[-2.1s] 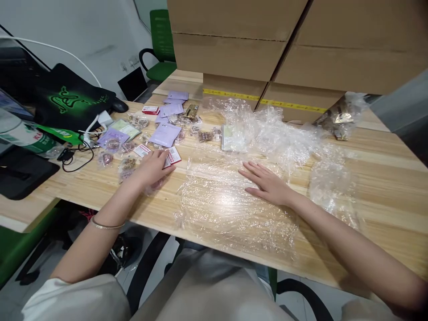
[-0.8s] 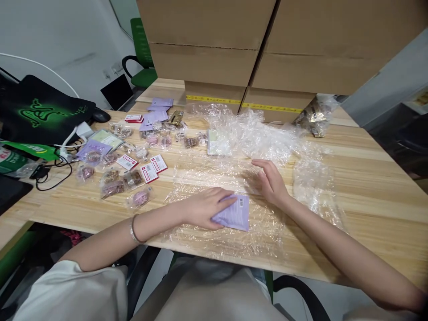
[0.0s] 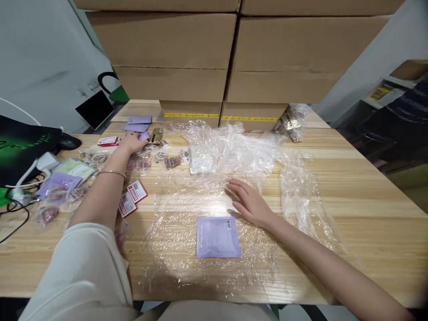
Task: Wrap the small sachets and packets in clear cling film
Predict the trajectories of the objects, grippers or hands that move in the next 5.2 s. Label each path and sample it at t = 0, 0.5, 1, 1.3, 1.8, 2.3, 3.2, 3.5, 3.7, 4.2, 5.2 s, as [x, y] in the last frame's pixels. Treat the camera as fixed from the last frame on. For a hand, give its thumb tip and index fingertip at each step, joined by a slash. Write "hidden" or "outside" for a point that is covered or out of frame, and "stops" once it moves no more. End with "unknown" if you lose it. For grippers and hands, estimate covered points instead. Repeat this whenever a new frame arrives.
purple sachet: [218, 237] [218, 237] [218, 237] [218, 237] [218, 237] [218, 237] [218, 237] [218, 237] [228, 236] [231, 228] [221, 217]
purple sachet: [142, 136] [201, 188] [217, 228] [217, 228] [217, 228] [217, 228] [217, 228] [217, 228] [220, 225] [227, 223] [221, 216]
clear cling film sheet: [211, 236] [211, 236] [211, 236] [211, 236] [216, 238] [216, 219] [216, 214] [217, 210] [219, 215] [222, 215] [218, 214]
left hand: [151, 142]/[142, 135] [190, 198]/[203, 179] [178, 245]/[197, 230] [149, 259]/[166, 247] [162, 265]/[170, 258] [161, 276]/[175, 244] [187, 255]/[204, 237] [180, 235]/[193, 224] [175, 239]/[183, 238] [170, 225]/[173, 236] [179, 210]/[181, 203]
right hand: [232, 203]/[227, 186] [242, 195]/[233, 187] [288, 251]/[267, 244] [289, 265]/[269, 270] [284, 274]/[269, 254] [267, 219]/[270, 233] [263, 246]/[250, 224] [266, 234]/[253, 227] [279, 233]/[272, 241] [277, 210]/[272, 217] [257, 196]/[257, 191]

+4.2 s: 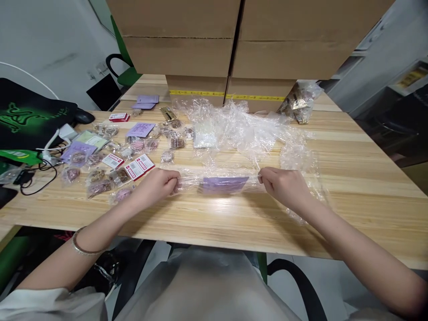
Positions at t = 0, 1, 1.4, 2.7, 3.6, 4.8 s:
purple sachet: [225, 184] [218, 184] [221, 185] [216, 184] [211, 186] [249, 173]
purple sachet: [223, 183] [219, 183] [220, 184] [214, 183] [212, 185] [247, 172]
clear cling film sheet: [219, 180] [216, 181] [215, 182] [202, 181] [198, 180] [251, 172]
left hand: [172, 182]/[175, 191] [180, 174]/[183, 171] [228, 207]/[230, 180] [227, 202]/[227, 193] [182, 182]/[185, 180] [225, 177]/[230, 164]
right hand: [269, 176]/[265, 183] [253, 166]/[254, 164] [224, 203]/[222, 175] [225, 192]/[219, 178] [221, 191]/[211, 180] [263, 179]/[259, 175]

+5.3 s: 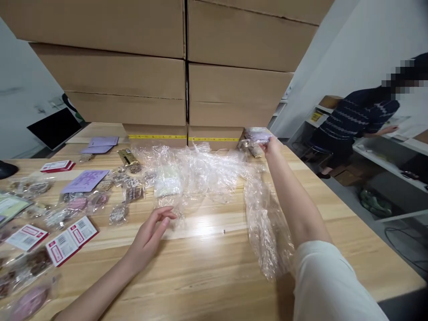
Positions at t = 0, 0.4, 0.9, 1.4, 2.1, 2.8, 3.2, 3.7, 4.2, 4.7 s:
purple sachet: [259, 136] [256, 137] [251, 139] [251, 139] [251, 139] hidden hidden hidden hidden hidden
purple sachet: [258, 135] [255, 136] [250, 138] [250, 138] [250, 138] hidden hidden hidden hidden hidden
clear cling film sheet: [259, 136] [256, 137] [251, 139] [251, 139] [251, 139] hidden hidden hidden hidden hidden
clear cling film sheet: [201, 178] [201, 178] [198, 188] [182, 258] [180, 252] [193, 228] [177, 260] [192, 267] [182, 278] [182, 278]
left hand: [167, 218]/[172, 209] [166, 217]/[171, 209] [172, 223]/[172, 223] [179, 228]/[181, 233] [159, 229]/[147, 244] [120, 233]/[131, 219] [147, 272]/[135, 286] [139, 232]/[123, 266] [99, 229]/[87, 232] [146, 208]/[130, 187]

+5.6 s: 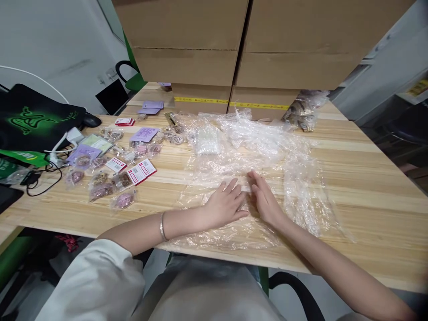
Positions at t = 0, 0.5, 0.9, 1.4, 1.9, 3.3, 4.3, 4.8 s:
clear cling film sheet: [227, 203] [227, 203] [227, 203] [227, 203] [223, 211] [228, 185] [223, 196] [224, 192]
small clear packet of brown beads: [209, 177] [236, 202] stops
small clear packet of pink beads: [154, 150] [156, 152] [181, 171] [229, 207] stops
left hand: [253, 215]/[246, 196] [161, 150]/[152, 145] [207, 172]/[208, 152] [174, 201]/[192, 193] [183, 225]/[199, 218] [194, 219]/[213, 203] [201, 175]/[194, 172] [179, 175]/[169, 154]
right hand: [254, 184]/[249, 170] [252, 184]/[248, 171] [249, 184]/[246, 170] [283, 237]/[266, 216] [261, 251]/[256, 224] [258, 215]/[244, 202] [267, 214]/[248, 195] [272, 209]/[266, 189]

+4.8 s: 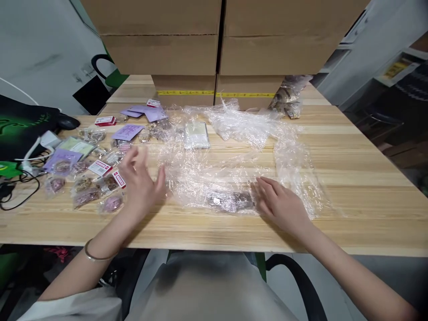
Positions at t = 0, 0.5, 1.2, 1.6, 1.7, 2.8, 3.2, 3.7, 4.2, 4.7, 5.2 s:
clear cling film sheet: [213, 185] [224, 192] [220, 186] [217, 184] [217, 183] [243, 178] [239, 181] [240, 180] [245, 179] [242, 181] [257, 183]
small clear packet of silver trinkets: [215, 200] [216, 198] [214, 189] hidden hidden hidden hidden hidden hidden hidden hidden
small clear packet of brown beads: [241, 200] [241, 200] [232, 190] [233, 184] [233, 183] [259, 178] [247, 184] [247, 183] [250, 183] [254, 183] [258, 183]
small clear packet of pink beads: [229, 203] [230, 200] [223, 191] hidden hidden [264, 180] [253, 188] [253, 184] stops
left hand: [167, 172]/[153, 151] [186, 194]/[195, 198] [199, 195]/[208, 182] [227, 193]/[233, 177] [228, 190]/[233, 175] [208, 185]/[210, 171] [208, 181]/[214, 176] [204, 177]/[211, 162] [250, 204]/[262, 181] [239, 200]/[251, 187] [246, 183]/[244, 183]
right hand: [262, 197]/[255, 178] [267, 201]/[254, 203] [252, 200]/[250, 168] [249, 205]/[247, 212] [250, 192]/[242, 198] [278, 185]/[271, 158] [260, 190]/[253, 186] [253, 182]/[253, 171] [245, 178]/[249, 173] [256, 202]/[242, 172] [246, 195]/[243, 170]

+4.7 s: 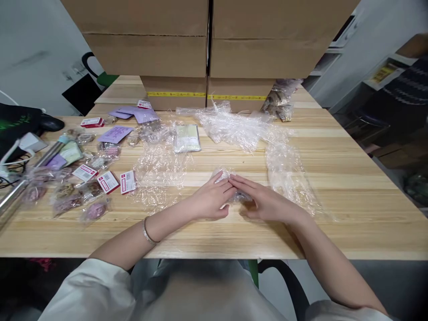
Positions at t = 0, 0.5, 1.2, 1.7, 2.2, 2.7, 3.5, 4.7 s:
clear cling film sheet: [231, 186] [245, 189] [317, 111] [295, 111] stops
small clear packet of brown beads: [243, 189] [247, 189] [317, 111] [295, 111] stops
small clear packet of pink beads: [244, 189] [244, 189] [317, 111] [295, 111] stops
clear cling film sheet: [160, 175] [160, 175] [160, 175] [160, 175] [160, 175] [167, 178] [179, 190] [167, 222]
left hand: [229, 205]/[240, 192] [234, 189]/[233, 188] [195, 168]/[200, 163] [199, 171]/[203, 166] [206, 174]/[208, 170] [163, 154]/[146, 142] [167, 153]/[162, 156] [120, 181]/[124, 181]
right hand: [245, 208]/[231, 178] [235, 201]/[232, 175] [314, 102]/[312, 105] [300, 110]/[304, 108] [238, 138]/[238, 133] [249, 135]/[253, 124] [196, 154]/[203, 155] [203, 178]/[209, 188]

